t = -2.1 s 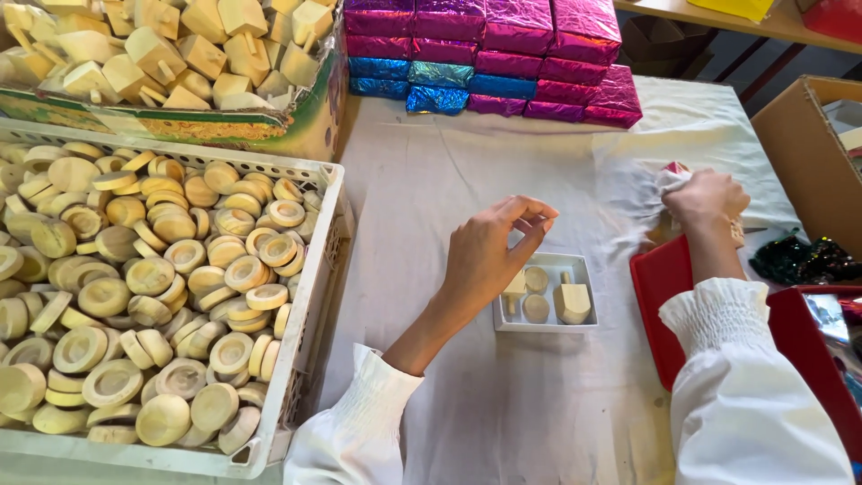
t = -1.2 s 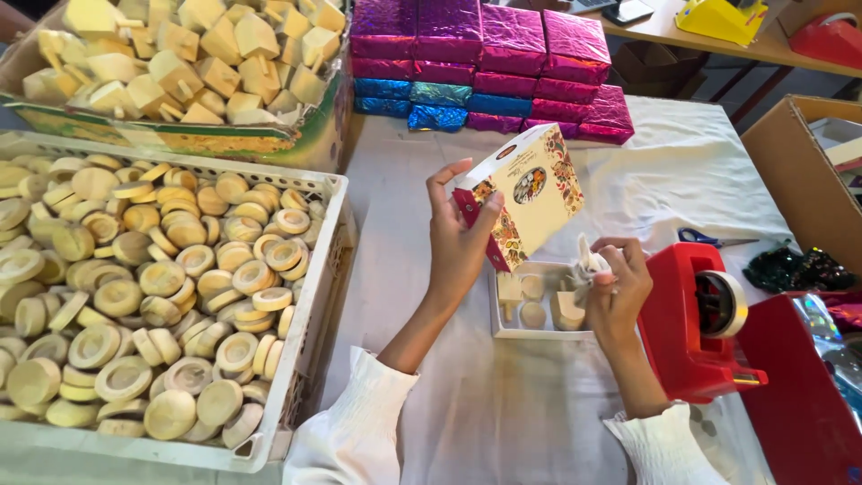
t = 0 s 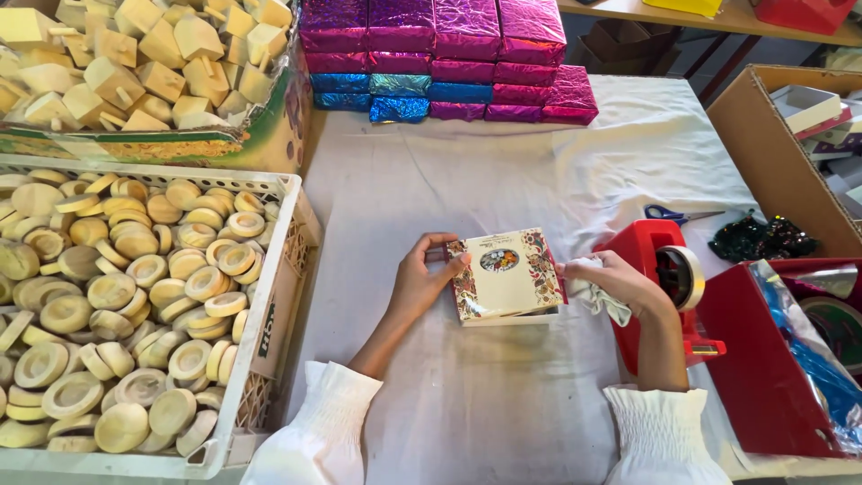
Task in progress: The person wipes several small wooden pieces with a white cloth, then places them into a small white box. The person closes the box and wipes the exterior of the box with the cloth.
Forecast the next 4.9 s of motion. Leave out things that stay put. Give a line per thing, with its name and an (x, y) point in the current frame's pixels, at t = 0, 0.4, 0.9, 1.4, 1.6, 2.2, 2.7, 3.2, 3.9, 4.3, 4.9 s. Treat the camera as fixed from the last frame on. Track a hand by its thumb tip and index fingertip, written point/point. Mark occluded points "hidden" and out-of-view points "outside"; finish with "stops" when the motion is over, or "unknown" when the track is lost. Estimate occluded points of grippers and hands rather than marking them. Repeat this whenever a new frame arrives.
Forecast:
cream box lid with floral border: (506, 275) (505, 282) (514, 282) (514, 283) (514, 285) (511, 286) (509, 279) (500, 296) (506, 305) (495, 308) (492, 302)
white wiping cloth: (597, 286) (577, 265) (581, 255) (572, 253) (571, 256) (569, 263) (566, 228) (514, 250) (507, 263) (503, 264) (502, 274)
left hand: (469, 257)/(454, 239) (469, 261)/(458, 239) (480, 264)/(456, 246) (475, 259)/(463, 252) (477, 261)/(464, 253) (478, 266)/(465, 253) (473, 260)/(461, 245) (470, 264)/(466, 246) (475, 274)/(467, 249) (472, 267)/(463, 244) (500, 328)/(459, 236)
right hand: (565, 268)/(566, 276) (550, 253)/(571, 246) (557, 248)/(564, 241) (548, 248)/(558, 243) (545, 254)/(558, 256) (545, 258)/(550, 257) (547, 242)/(586, 228) (548, 244)/(534, 230) (538, 254)/(545, 217) (497, 288)/(489, 266) (477, 291)/(473, 242)

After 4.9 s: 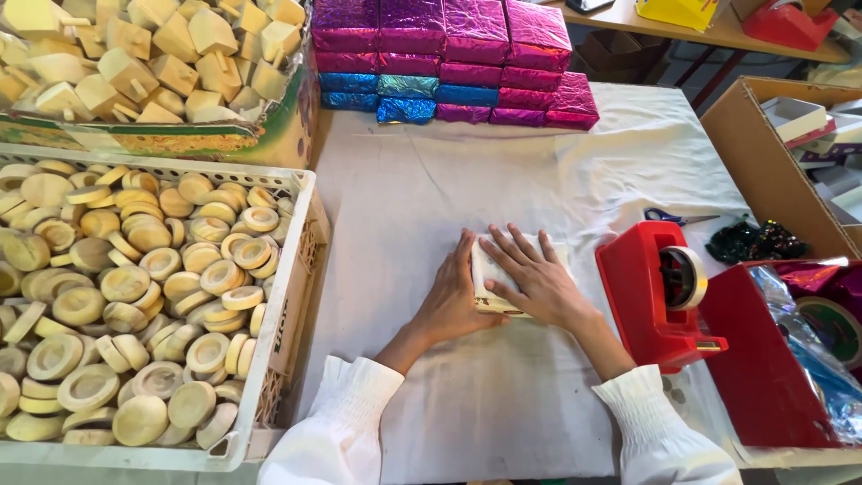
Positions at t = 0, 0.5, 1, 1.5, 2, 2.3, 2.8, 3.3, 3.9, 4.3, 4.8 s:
cream box lid with floral border: (501, 296) (499, 282) (508, 285) (504, 280) (500, 272) (503, 285) (512, 264) (514, 284) (502, 280) (516, 279) (503, 277)
white wiping cloth: (512, 269) (523, 279) (521, 275) (528, 263) (540, 279) (531, 266) (530, 287) (515, 260) (529, 261) (505, 254) (526, 257)
right hand: (488, 285)/(483, 238) (498, 301)/(492, 254) (489, 297)/(487, 251) (503, 264)/(506, 226) (511, 303)/(506, 261) (507, 269)/(505, 230) (503, 304)/(493, 262) (482, 271)/(478, 233) (517, 264)/(517, 226) (477, 260)/(477, 223) (509, 249)/(514, 220)

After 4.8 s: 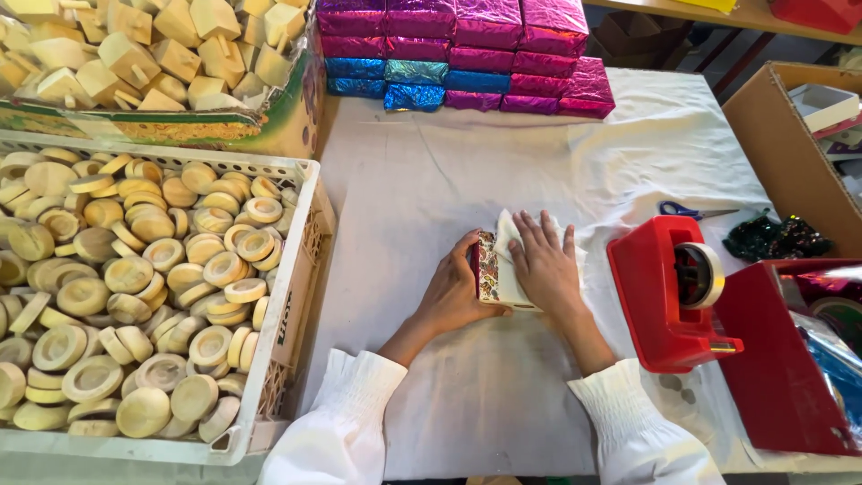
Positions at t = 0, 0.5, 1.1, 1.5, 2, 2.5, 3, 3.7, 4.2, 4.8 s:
cream box lid with floral border: (506, 273) (524, 271) (502, 276) (511, 283) (517, 273) (519, 303) (522, 271) (523, 266) (520, 282) (522, 269)
white wiping cloth: (531, 253) (519, 263) (531, 255) (509, 250) (502, 248) (515, 251) (516, 284) (519, 286) (525, 274) (500, 271)
left hand: (510, 314)/(472, 234) (504, 307)/(470, 229) (511, 314)/(474, 231) (510, 315)/(467, 226) (509, 315)/(466, 225) (493, 266)/(482, 237) (478, 278)/(486, 242) (496, 307)/(489, 232) (500, 298)/(487, 231) (508, 315)/(475, 227)
right hand: (513, 245)/(519, 215) (481, 273)/(477, 236) (501, 254)/(514, 219) (486, 289)/(500, 247) (497, 287)/(490, 265) (563, 224)/(545, 210) (552, 275)/(532, 253) (529, 272)/(526, 239) (532, 272)/(532, 259) (501, 290)/(484, 266)

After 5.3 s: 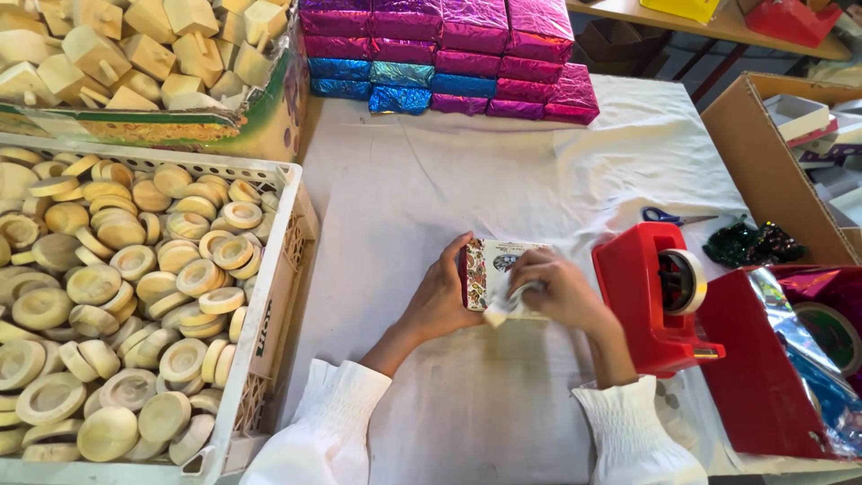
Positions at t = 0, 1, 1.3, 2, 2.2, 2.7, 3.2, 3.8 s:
white wiping cloth: (509, 300) (480, 295) (518, 260) (506, 316) (477, 300) (521, 252) (475, 300) (485, 257)
left hand: (497, 319)/(462, 233) (496, 319)/(462, 234) (496, 321)/(461, 234) (498, 313)/(460, 232) (497, 318)/(461, 232) (498, 318)/(461, 230) (492, 311)/(458, 231) (484, 282)/(474, 246)
right hand: (531, 294)/(513, 289) (495, 303)/(485, 288) (528, 279)/(518, 266) (521, 310)/(506, 304) (500, 302)/(482, 290) (543, 256)/(531, 244) (494, 302)/(493, 293) (496, 271)/(496, 250)

